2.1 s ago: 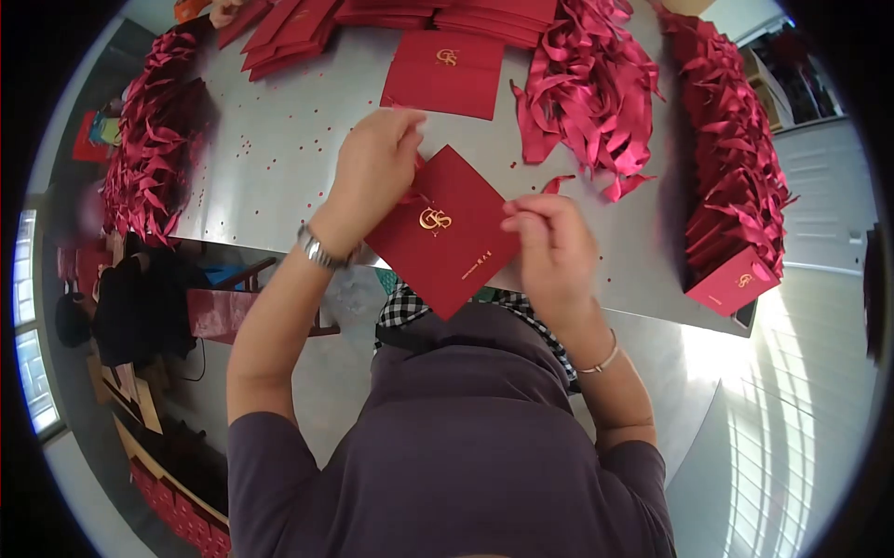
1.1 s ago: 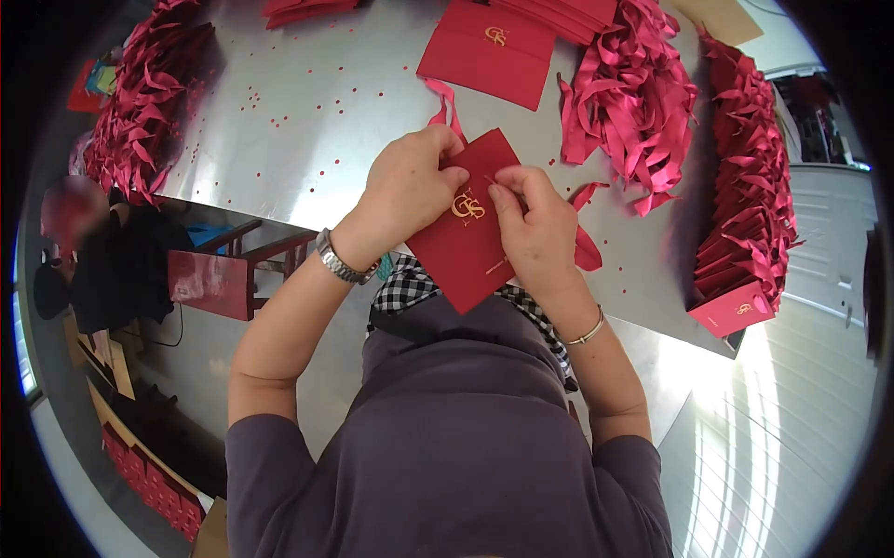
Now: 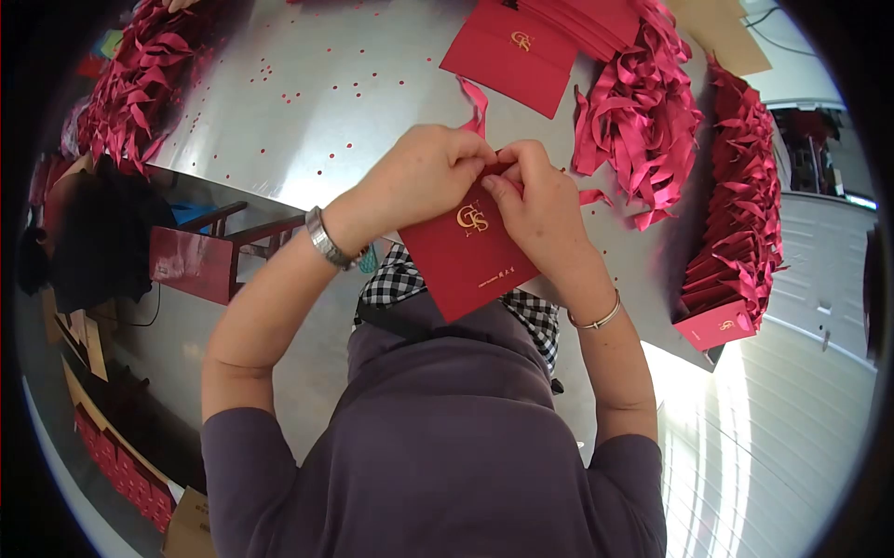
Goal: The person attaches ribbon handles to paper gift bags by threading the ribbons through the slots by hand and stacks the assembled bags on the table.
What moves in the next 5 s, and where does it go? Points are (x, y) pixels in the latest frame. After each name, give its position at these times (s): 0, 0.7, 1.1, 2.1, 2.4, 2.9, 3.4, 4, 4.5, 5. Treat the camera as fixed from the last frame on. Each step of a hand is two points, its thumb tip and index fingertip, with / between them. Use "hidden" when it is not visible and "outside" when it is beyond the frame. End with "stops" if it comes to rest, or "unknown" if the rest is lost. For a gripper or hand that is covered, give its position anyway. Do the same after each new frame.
red paper gift bag: (472, 237) (471, 244) (427, 216) (444, 237) (453, 242) (477, 214) (474, 212) (471, 211) (470, 213) (447, 210)
pink satin ribbon: (587, 198) (580, 214) (549, 170) (538, 171) (554, 178) (563, 212) (553, 211) (569, 222) (540, 189) (493, 164)
left hand: (479, 164)/(489, 156) (464, 160)/(461, 157) (410, 114)/(415, 115) (419, 193)/(415, 169) (406, 207)/(389, 191) (426, 164)/(417, 157) (419, 165)/(410, 157) (419, 164)/(409, 156) (410, 176)/(409, 161) (399, 175)/(407, 166)
right hand: (490, 179)/(506, 164) (476, 199)/(498, 163) (473, 186)/(476, 165) (486, 184)/(485, 160) (469, 190)/(476, 176) (608, 269)/(610, 235) (619, 286)/(620, 265) (629, 331)/(636, 286) (578, 253)/(580, 244) (429, 181)/(441, 184)

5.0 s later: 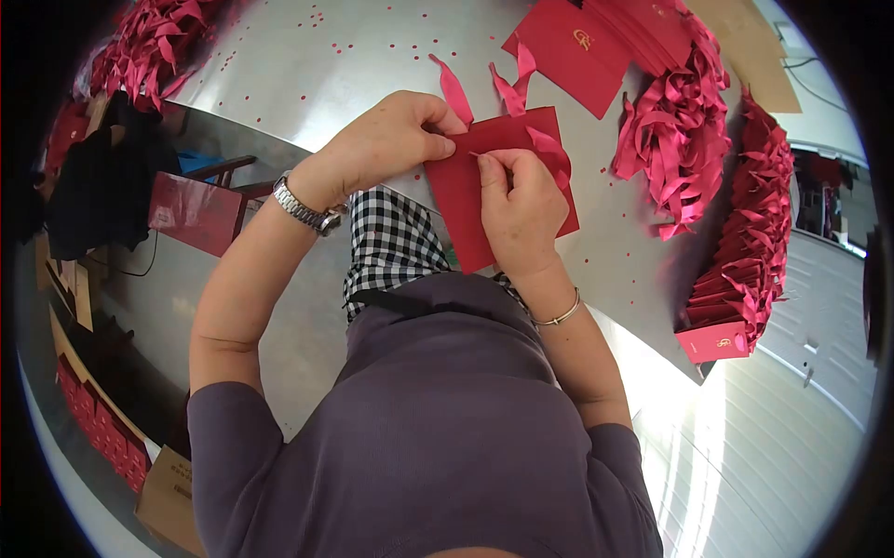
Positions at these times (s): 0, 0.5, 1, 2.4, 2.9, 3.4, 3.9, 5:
red paper gift bag: (496, 188) (492, 188) (503, 178) (510, 174) (509, 173) (508, 173) hidden (503, 182)
pink satin ribbon: (550, 152) (538, 145) (536, 135) (511, 184) (508, 151) (492, 139) (497, 132) (493, 140)
left hand: (452, 145)/(459, 138) (442, 148)/(451, 140) (440, 146)/(452, 134) (423, 107)/(427, 108) (456, 60)/(486, 48) (464, 50)/(468, 47) (463, 68)/(467, 62) (448, 164)/(430, 145)
right hand: (484, 156)/(494, 162) (467, 152)/(481, 160) (462, 141)/(472, 147) (499, 230)/(575, 157) (501, 230)/(558, 157) (503, 229)/(544, 165) unknown

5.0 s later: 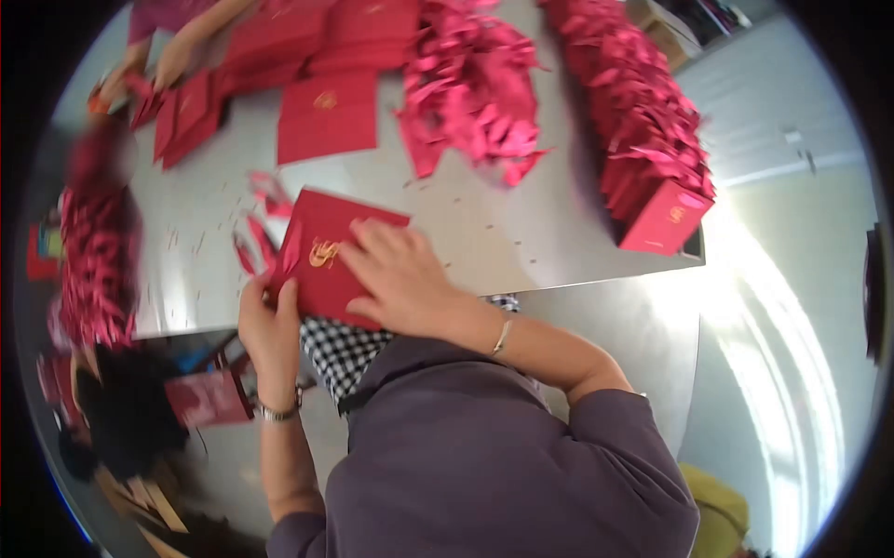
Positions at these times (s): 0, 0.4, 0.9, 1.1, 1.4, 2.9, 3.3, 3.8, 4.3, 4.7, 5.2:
red paper gift bag: (339, 259) (382, 212) (559, 71) outside outside outside stops
red paper gift bag: (327, 117) (327, 117) (327, 117) (327, 117) (327, 117) (327, 117) (328, 127) (326, 210) (336, 236) (339, 248) (341, 250)
pink satin ribbon: (291, 248) (329, 184) (565, 14) outside outside outside outside hidden hidden hidden hidden
pink satin ribbon: hidden hidden hidden hidden hidden hidden hidden (375, 148) (357, 167) (417, 180) (390, 186)
pile of pink satin ribbons: (471, 98) (471, 98) (474, 92) (475, 89) (470, 98) (458, 142) (458, 113) (466, 112) stops
left hand: (286, 282)/(271, 277) (298, 232)/(281, 207) (454, 56)/(452, 41) (519, 119)/(511, 79) (521, 28)/(514, 11) (483, 73)/(502, 60) (319, 134)/(299, 115) (327, 178)/(317, 155) (321, 200)/(310, 182) (327, 203)/(328, 190) (324, 206)/(328, 190)
right hand: (356, 304)/(347, 242) (437, 209)/(441, 173) (585, 117)/(579, 96) outside outside (532, 82)/(537, 77) (419, 224)/(422, 169) (387, 164)/(388, 152) (359, 180)/(356, 176) (340, 196)/(349, 197) (336, 193)/(347, 192)

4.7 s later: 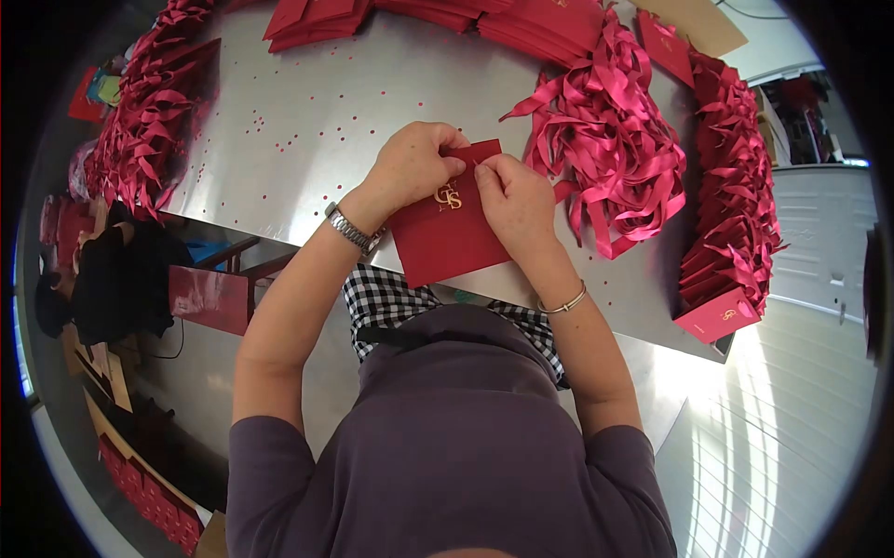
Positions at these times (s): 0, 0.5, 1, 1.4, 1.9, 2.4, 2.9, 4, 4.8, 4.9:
red paper gift bag: (451, 215) (450, 217) (454, 218) (450, 229) (453, 246) (452, 242) (452, 244) (448, 204) (439, 213) (438, 217)
pink satin ribbon: (560, 191) (535, 184) (508, 178) (486, 173) (490, 192) (478, 193) (455, 174) (467, 158) (456, 163) (448, 165)
left hand: (460, 167)/(462, 153) (457, 168)/(463, 153) (455, 166)/(460, 152) (457, 158)/(469, 155) (463, 175)/(472, 173) (444, 170)/(448, 166) (378, 105)/(380, 106) (394, 188)/(386, 177) (392, 204)/(394, 185) (389, 209)/(390, 192)
right hand: (481, 168)/(485, 172) (475, 162)/(482, 166) (465, 158)/(477, 163) (471, 177)/(494, 159) (469, 200)/(489, 170) (465, 214)/(486, 163) (463, 213)/(482, 174) (587, 239)/(580, 213) (421, 207)/(426, 202) (414, 204)/(421, 200)

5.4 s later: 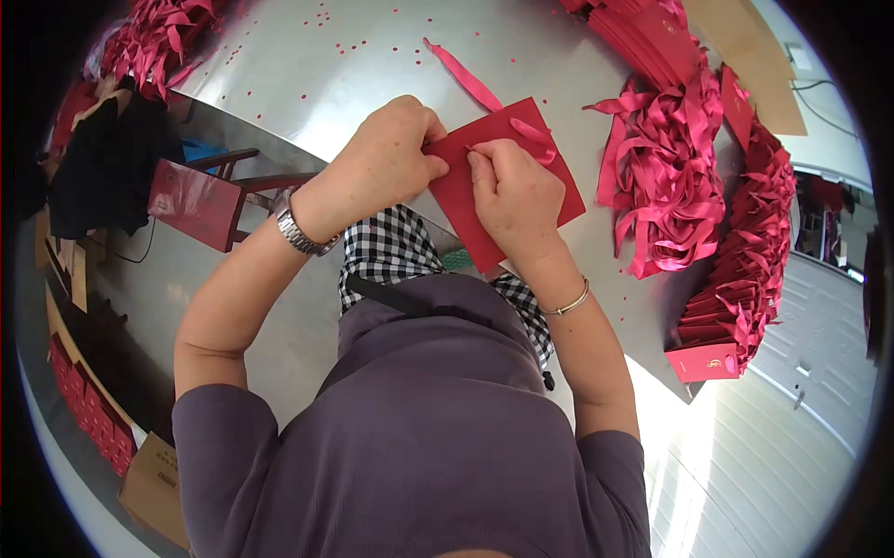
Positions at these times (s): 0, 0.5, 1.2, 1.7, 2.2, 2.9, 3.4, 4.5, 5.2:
red paper gift bag: (503, 181) (501, 184) (501, 166) (549, 181) (577, 192) (543, 182) (544, 186) (486, 176) (461, 188)
pink satin ribbon: (532, 135) (530, 136) (511, 122) (574, 142) (598, 156) (531, 145) (539, 144) (503, 66) (491, 74)
pink satin ribbon: hidden hidden hidden hidden hidden hidden hidden (601, 115) (595, 144)
left hand: (435, 162)/(434, 141) (440, 159)/(438, 145) (426, 147)/(429, 138) (467, 135)/(477, 129) (495, 156)/(507, 150) (439, 76)/(435, 80) (515, 91)/(542, 79) (484, 126)/(483, 90) (472, 131)/(478, 118)
right hand: (473, 155)/(481, 155) (464, 161)/(478, 166) (446, 160)/(448, 153) (487, 158)/(508, 144) (516, 193)/(538, 156) (524, 234)/(605, 180) (527, 229)/(585, 179) (607, 117)/(603, 111) (509, 140)/(517, 140)

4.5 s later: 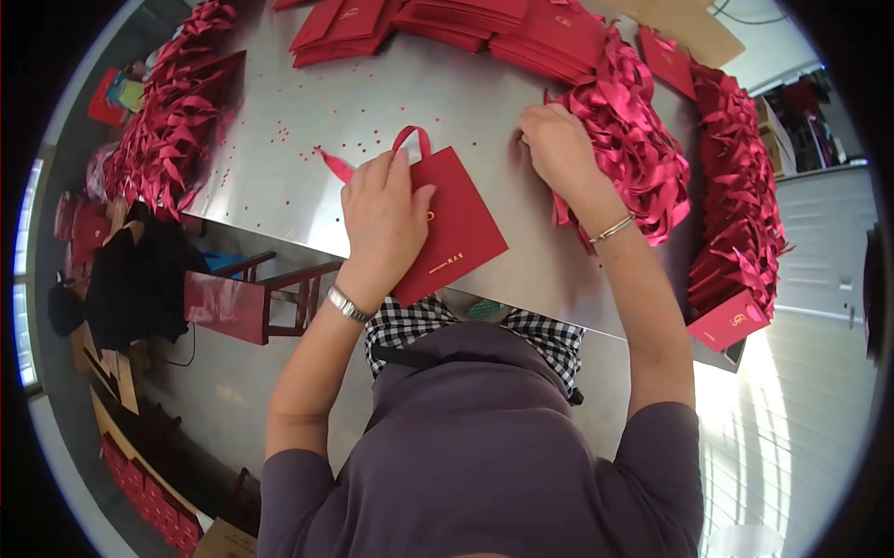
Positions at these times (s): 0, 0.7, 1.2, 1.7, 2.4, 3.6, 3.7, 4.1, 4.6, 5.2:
red paper gift bag: (436, 226) (423, 242) (424, 244) (430, 241) (430, 250) (444, 241) (448, 245) (450, 249) (444, 241) (479, 220)
pink satin ribbon: (412, 134) (406, 144) (406, 144) (406, 144) (406, 144) (406, 144) (406, 144) (406, 144) (390, 152) (455, 128)
pink satin ribbon: (525, 134) (513, 163) (508, 155) (506, 148) (508, 153) (458, 189) (462, 197) (484, 200) (490, 188) (501, 176)
left hand: (421, 186)/(409, 159) (419, 193)/(422, 180) (418, 188)/(420, 179) (414, 184)/(418, 175) (427, 184)/(432, 175) (352, 172)/(359, 150) (381, 225)/(380, 202) (394, 252)/(382, 234) (385, 246)/(370, 240) (409, 203)/(399, 192)
right hand: (530, 134)/(526, 130) (444, 190)/(451, 187) (438, 188)/(440, 186) (434, 181)/(436, 173) (433, 198)/(445, 180) (461, 240)/(482, 188) (478, 227)/(496, 187) (530, 147)/(549, 151) (595, 172)/(609, 158) (455, 244)/(474, 229)

